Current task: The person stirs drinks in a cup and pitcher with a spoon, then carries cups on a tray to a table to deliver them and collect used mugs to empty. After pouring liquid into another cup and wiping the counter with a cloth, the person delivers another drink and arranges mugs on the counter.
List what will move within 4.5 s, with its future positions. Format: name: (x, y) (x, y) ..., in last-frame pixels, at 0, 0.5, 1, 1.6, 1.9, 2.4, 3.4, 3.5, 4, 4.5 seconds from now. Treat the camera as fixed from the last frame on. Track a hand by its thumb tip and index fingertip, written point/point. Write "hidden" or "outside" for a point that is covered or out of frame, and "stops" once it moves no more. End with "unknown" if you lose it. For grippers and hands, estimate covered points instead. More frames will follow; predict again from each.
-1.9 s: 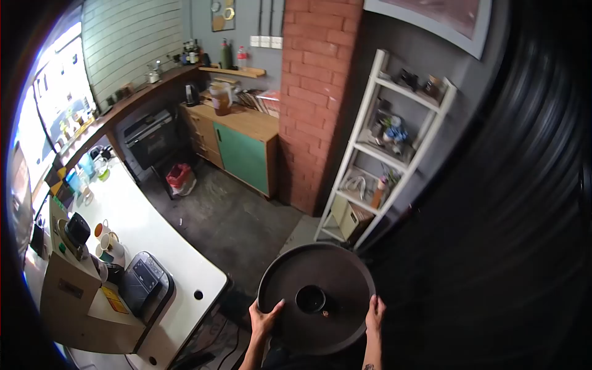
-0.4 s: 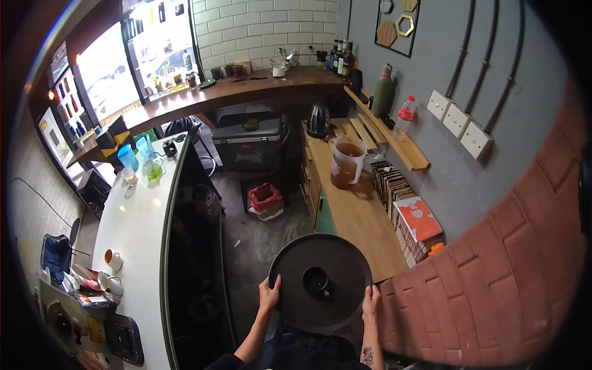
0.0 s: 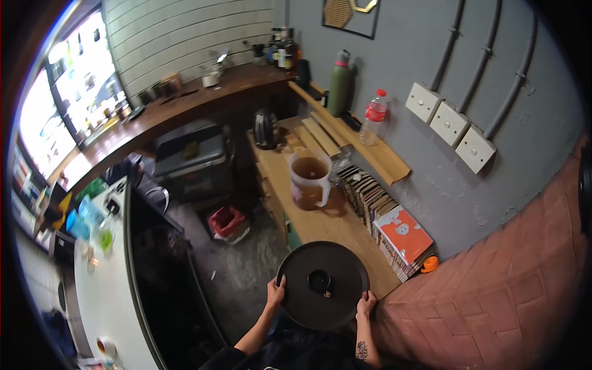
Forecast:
round dark serving tray: (323, 285) (337, 264) (343, 264) (343, 261) (343, 261) (343, 261) hidden hidden hidden hidden
black mug with wooden handle: (320, 282) (334, 261) (342, 255) (342, 256) (340, 253) (222, 252) (118, 320) (116, 320) (122, 344) (115, 351)
left hand: (285, 273)/(287, 276) (305, 245)/(301, 252) (313, 247)/(302, 251) (296, 258)/(294, 263) (283, 254)/(284, 258) (206, 272)/(205, 268) (118, 314)/(109, 324) (115, 312)/(108, 323) (121, 335)/(117, 349) (117, 344)/(112, 355)
right hand: (366, 291)/(365, 295) (356, 285)/(364, 279) (332, 271)/(336, 270) (344, 266)/(344, 269) (341, 263)/(339, 268) (233, 259)/(236, 264) (122, 312)/(128, 312) (118, 311)/(125, 310) (121, 333)/(128, 333) (105, 338)/(106, 337)

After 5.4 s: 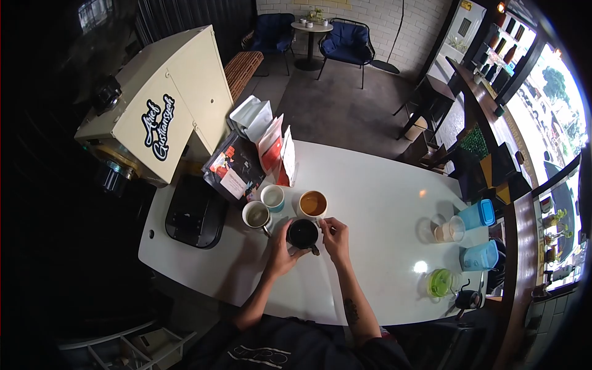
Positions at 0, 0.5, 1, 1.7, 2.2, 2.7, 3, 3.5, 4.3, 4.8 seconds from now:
black mug with wooden handle: (302, 234) (307, 211) stops
white mug with orange interior: (313, 204) (319, 184) stops
teal cup with white interior: (273, 198) (273, 198) (273, 198) (273, 198) (274, 198) (276, 217) (282, 241) (290, 258) (345, 266) (344, 265)
white mug with gold handle: (256, 216) (256, 216) (256, 216) (256, 216) (256, 216) (256, 216) (256, 216) (256, 216) (252, 228) (248, 225)
left hand: (309, 250)/(291, 219) (314, 226)/(295, 201) (297, 248)/(287, 227) (281, 212)/(268, 177) (284, 207)/(268, 188) (284, 228)/(272, 206) (285, 255)/(280, 230) (288, 264)/(286, 233) (265, 247)/(244, 207) (259, 240)/(236, 208)
right hand: (321, 218)/(321, 224) (325, 197)/(325, 204) (327, 234)/(330, 229) (325, 248)/(326, 245) (328, 248)/(328, 244) (315, 251)/(316, 246) (293, 264)/(302, 238) (287, 273)/(297, 246) (335, 275)/(354, 254) (334, 274)/(354, 255)

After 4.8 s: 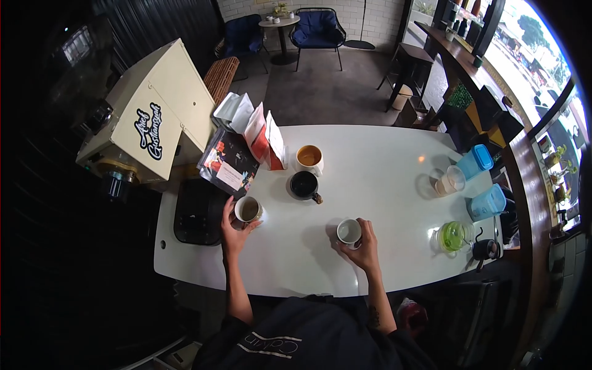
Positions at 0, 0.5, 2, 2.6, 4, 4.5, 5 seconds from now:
teal cup with white interior: (349, 232) (348, 231) (417, 233) stops
metal spoon: hidden hidden (464, 240) (464, 240) (469, 228) (471, 239) (468, 231)
left hand: (261, 223)/(235, 196) (255, 218)/(232, 207) (424, 244)/(422, 225) stops
right hand: (341, 242)/(356, 219) (337, 241)/(355, 221) (455, 270)/(455, 268) (468, 249)/(485, 240) (475, 231)/(476, 227) (476, 238)/(477, 235) (472, 234)/(473, 230)

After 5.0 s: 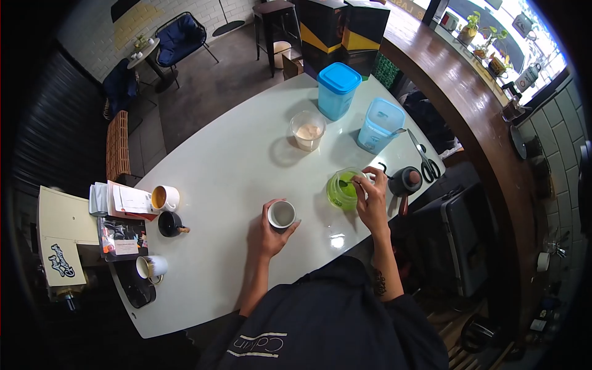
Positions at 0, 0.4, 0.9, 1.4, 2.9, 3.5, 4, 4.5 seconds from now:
teal cup with white interior: (281, 215) (281, 214) (281, 215) (281, 214) (293, 205) stops
glass pitcher of green drink: (346, 189) (346, 189) (346, 189) (347, 189) (339, 184) (318, 182) (313, 184) (311, 187)
metal spoon: (350, 182) (355, 188) (352, 190) (356, 192) (341, 187) (318, 182) hidden hidden
left hand: (299, 223)/(282, 202) (298, 221)/(280, 203) (297, 222)/(280, 204) (298, 222)/(280, 202) (305, 213)/(287, 192) stops
right hand: (357, 184)/(355, 179) (362, 187)/(360, 181) (361, 186)/(360, 181) (367, 187)/(368, 185) (345, 179)/(358, 181) (315, 180)/(327, 174) (308, 183)/(316, 175) (307, 185)/(315, 178)

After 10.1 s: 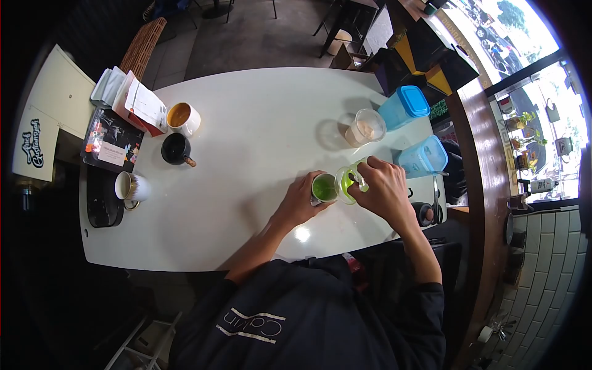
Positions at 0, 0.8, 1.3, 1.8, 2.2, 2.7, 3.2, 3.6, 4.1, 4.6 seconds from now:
teal cup with white interior: (325, 188) (324, 188) (318, 188) (290, 179) stops
glass pitcher of green drink: (351, 183) (363, 187) (370, 185) stops
metal spoon: hidden (369, 189) (378, 187) (380, 187) (385, 186) (385, 186) (385, 186) hidden hidden hidden
olive green cloth: hidden hidden hidden hidden hidden (435, 304) (435, 304) (435, 304) (427, 301) (420, 300)
left hand: (333, 202)/(325, 174) (333, 202)/(325, 174) (333, 203)/(326, 177) (311, 197)/(306, 171) (308, 199)/(298, 160) (344, 245)/(350, 234) (379, 327)/(379, 326) (400, 310)/(399, 307) (409, 298)/(407, 294) (403, 302)/(406, 290)
right hand: (357, 185)/(362, 176) (373, 184)/(384, 186) (389, 186)/(389, 195) (390, 186)/(390, 196) (404, 217)/(419, 214) (400, 314)/(405, 313) (364, 354)/(364, 353) (420, 317)/(422, 316) (435, 301)/(442, 299) (428, 305)/(430, 306)

